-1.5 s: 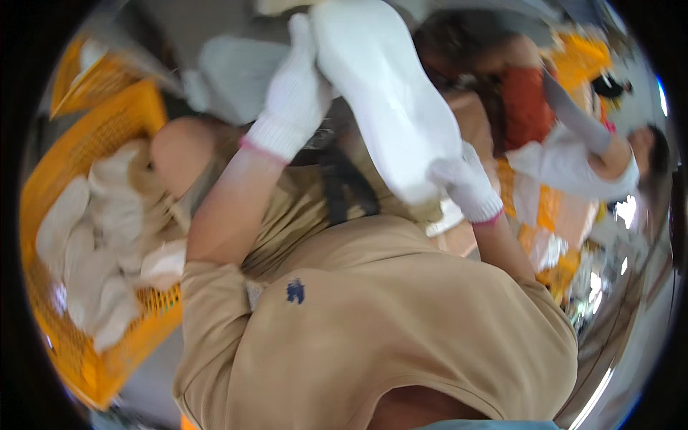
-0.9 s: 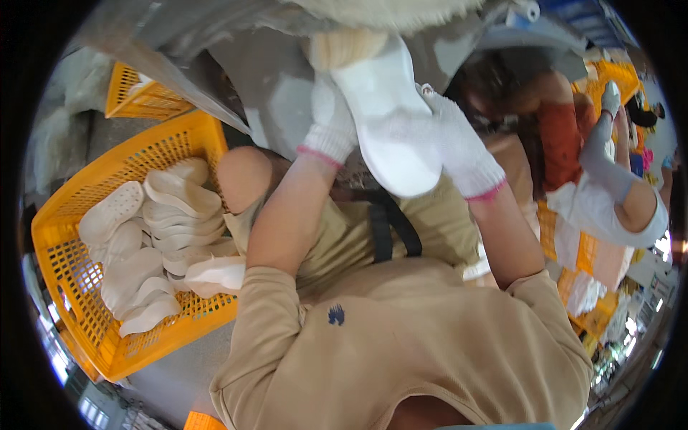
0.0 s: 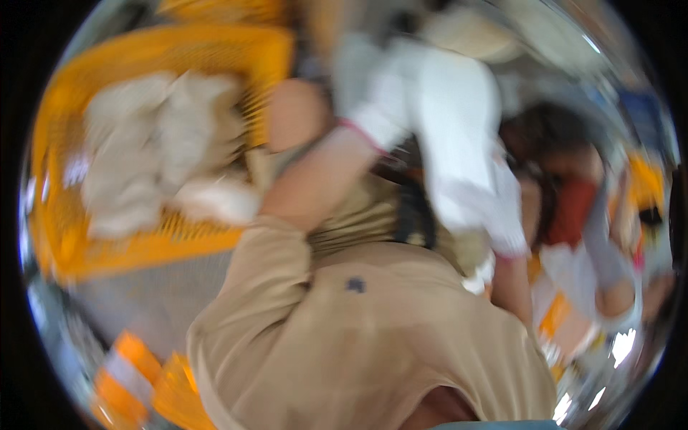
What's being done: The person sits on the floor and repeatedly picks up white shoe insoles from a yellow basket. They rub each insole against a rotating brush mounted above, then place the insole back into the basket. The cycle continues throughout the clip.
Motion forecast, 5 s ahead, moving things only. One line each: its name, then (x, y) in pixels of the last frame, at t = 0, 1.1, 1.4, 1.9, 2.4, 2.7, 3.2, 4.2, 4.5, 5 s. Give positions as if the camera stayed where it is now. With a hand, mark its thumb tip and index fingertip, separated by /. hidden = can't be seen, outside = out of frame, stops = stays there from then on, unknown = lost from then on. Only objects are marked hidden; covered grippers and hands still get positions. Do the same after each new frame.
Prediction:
white shoe sole: (216, 200) (481, 156) (516, 91) (436, 112) (460, 57) (455, 112) (430, 112) (446, 128) (437, 104) (430, 125)
left hand: (445, 85)/(452, 80) (474, 119)/(476, 114) (486, 52)/(494, 58) (446, 98)/(443, 83) (423, 51)/(414, 44) (465, 101)/(449, 92) (411, 42)/(456, 58) (414, 41)/(455, 60) (403, 20)/(442, 35) (424, 45)/(459, 58)
right hand: (469, 194)/(474, 163) (501, 222)/(531, 197) (537, 133)/(550, 119) (485, 75)/(490, 74) (513, 68)/(516, 68) (496, 61)/(500, 60) (446, 153)/(446, 130) (425, 117)/(441, 100) (422, 99)/(418, 89) (434, 172)/(453, 139)

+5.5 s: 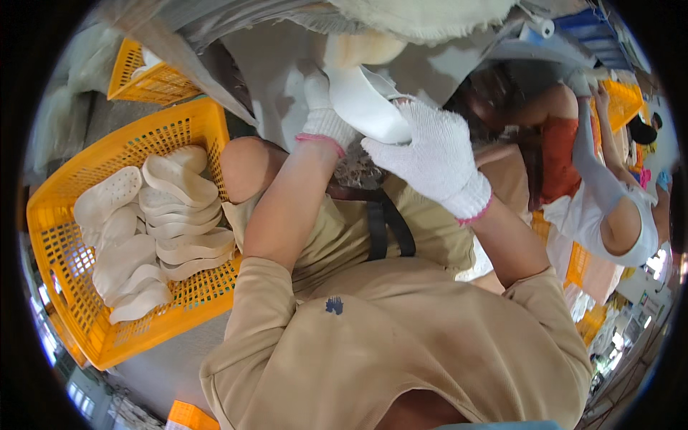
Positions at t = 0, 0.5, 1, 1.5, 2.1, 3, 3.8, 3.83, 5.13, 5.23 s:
white shoe sole: (363, 99) (358, 97) (374, 100) (391, 135) (386, 130) (385, 123) (417, 148) (410, 140) (420, 151) (484, 161)
left hand: (315, 56)/(350, 45) (318, 62)/(362, 63) (309, 70)/(358, 61) (317, 60)/(345, 53) (336, 76)/(367, 71) (323, 58)/(344, 50) (388, 108)/(423, 113) (367, 88)/(409, 96) (370, 152)/(362, 112) (289, 170)/(260, 137)
right hand: (369, 140)/(387, 110) (343, 125)/(366, 97) (340, 134)/(364, 98) (350, 130)/(338, 95) (408, 198)/(413, 172) (390, 170)/(397, 138) (431, 214)/(441, 177) (421, 223)/(442, 178) (427, 182)/(432, 149) (434, 165)/(439, 135)

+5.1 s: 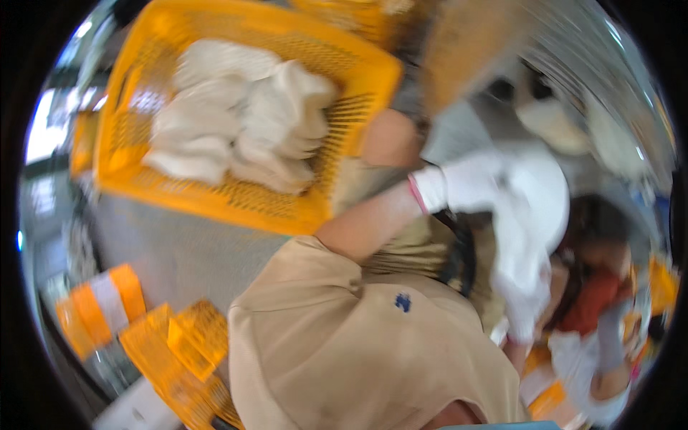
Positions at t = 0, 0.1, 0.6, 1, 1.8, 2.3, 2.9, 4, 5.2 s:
white shoe sole: (530, 220) (556, 259) hidden hidden hidden hidden hidden hidden hidden
large yellow plastic basket: (242, 116) (242, 116) (236, 106) (210, 157) (213, 122) stops
pile of white shoe soles: (239, 116) (239, 116) (234, 114) (192, 136) (315, 112) stops
white shoe sole: hidden hidden hidden hidden hidden (299, 231) (390, 261) (552, 145) (559, 177)
left hand: (512, 197)/(518, 166) (454, 164)/(447, 123) (127, 85)/(121, 86) (82, 96)/(71, 109) (257, 238)/(250, 233) (304, 239)/(289, 216) (413, 257)/(427, 238) (535, 132)/(525, 122) (563, 155)/(558, 151)
right hand: (515, 246)/(530, 226) (525, 238)/(538, 219) (553, 251)/(556, 244) (556, 226)/(557, 220) (413, 262)/(406, 236) (311, 252)/(288, 236) (388, 311)/(413, 227) (584, 170)/(583, 165) (555, 214)/(585, 185)

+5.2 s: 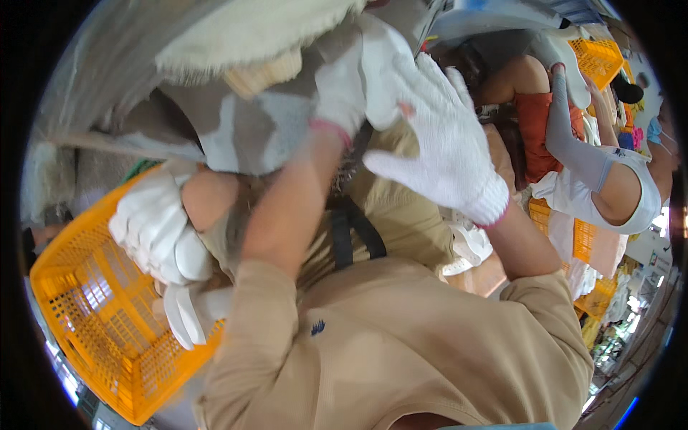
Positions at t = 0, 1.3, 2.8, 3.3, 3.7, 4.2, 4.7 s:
white shoe sole: (382, 70) (312, 146) (300, 111) (298, 106) (318, 132) (346, 148) (355, 134)
left hand: (362, 49)/(360, 48) (254, 72)/(294, 62) (267, 72)/(302, 66) (265, 87)/(304, 75) (267, 82)/(290, 75) (269, 87)/(299, 75) (271, 71)/(300, 62)
right hand: (375, 124)/(379, 61) (270, 157)/(278, 123) (285, 147)/(312, 110) (273, 149)/(294, 106) (322, 202)/(326, 172) (376, 217)/(374, 194) (388, 173)/(381, 155)

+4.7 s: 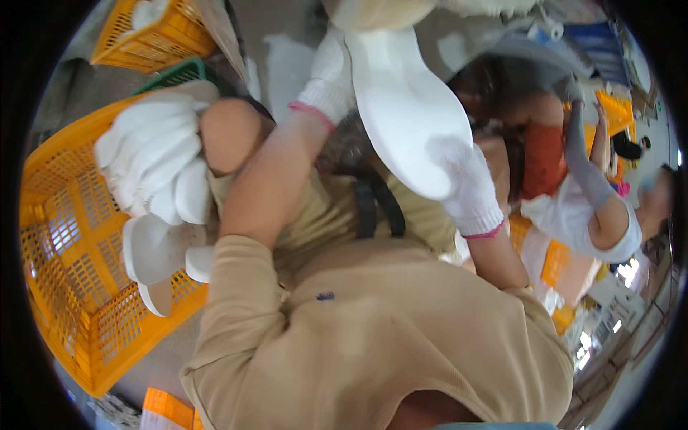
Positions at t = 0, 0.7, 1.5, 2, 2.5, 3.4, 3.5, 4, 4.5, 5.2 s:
white shoe sole: (406, 107) (384, 98) (458, 130) hidden hidden hidden hidden hidden hidden hidden
white shoe sole: (161, 249) (161, 249) (161, 249) (130, 285) (442, 113) (442, 45) (431, 23) (434, 78) (361, 61) (382, 110)
left hand: (339, 23)/(365, 25) (317, 25)/(345, 14) (380, 83)/(385, 86) (131, 286)/(94, 286) (421, 89)/(412, 80) (417, 26)/(420, 34) (412, 13)/(415, 25) (430, 53)/(424, 44) (322, 23)/(347, 21) (333, 34)/(360, 39)
right hand: (434, 152)/(425, 135) (392, 99)/(398, 80) (470, 194)/(472, 171) (441, 170)/(443, 141) (498, 182)/(500, 164) (463, 75)/(493, 57) (457, 53)/(478, 42) (451, 85)/(463, 53) (362, 89)/(371, 63) (354, 102)/(360, 88)

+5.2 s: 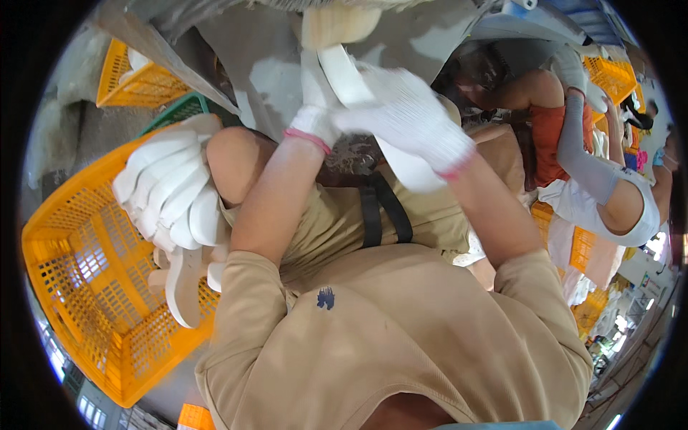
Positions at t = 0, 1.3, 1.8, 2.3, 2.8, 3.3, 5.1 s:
white shoe sole: (374, 116) (345, 84) (328, 75) (344, 80) (343, 86) (364, 95) (344, 99)
left hand: (315, 51)/(342, 51) (304, 50)/(340, 45) (305, 46)/(336, 55) (288, 59)/(335, 49) (298, 53)/(321, 48) (331, 58)/(336, 58) (270, 51)/(286, 38)
right hand: (333, 117)/(342, 100) (349, 127)/(367, 100) (320, 109)/(346, 86) (324, 108)/(341, 75) (352, 146)/(359, 127) (372, 155)/(383, 135) (356, 128)/(372, 99)

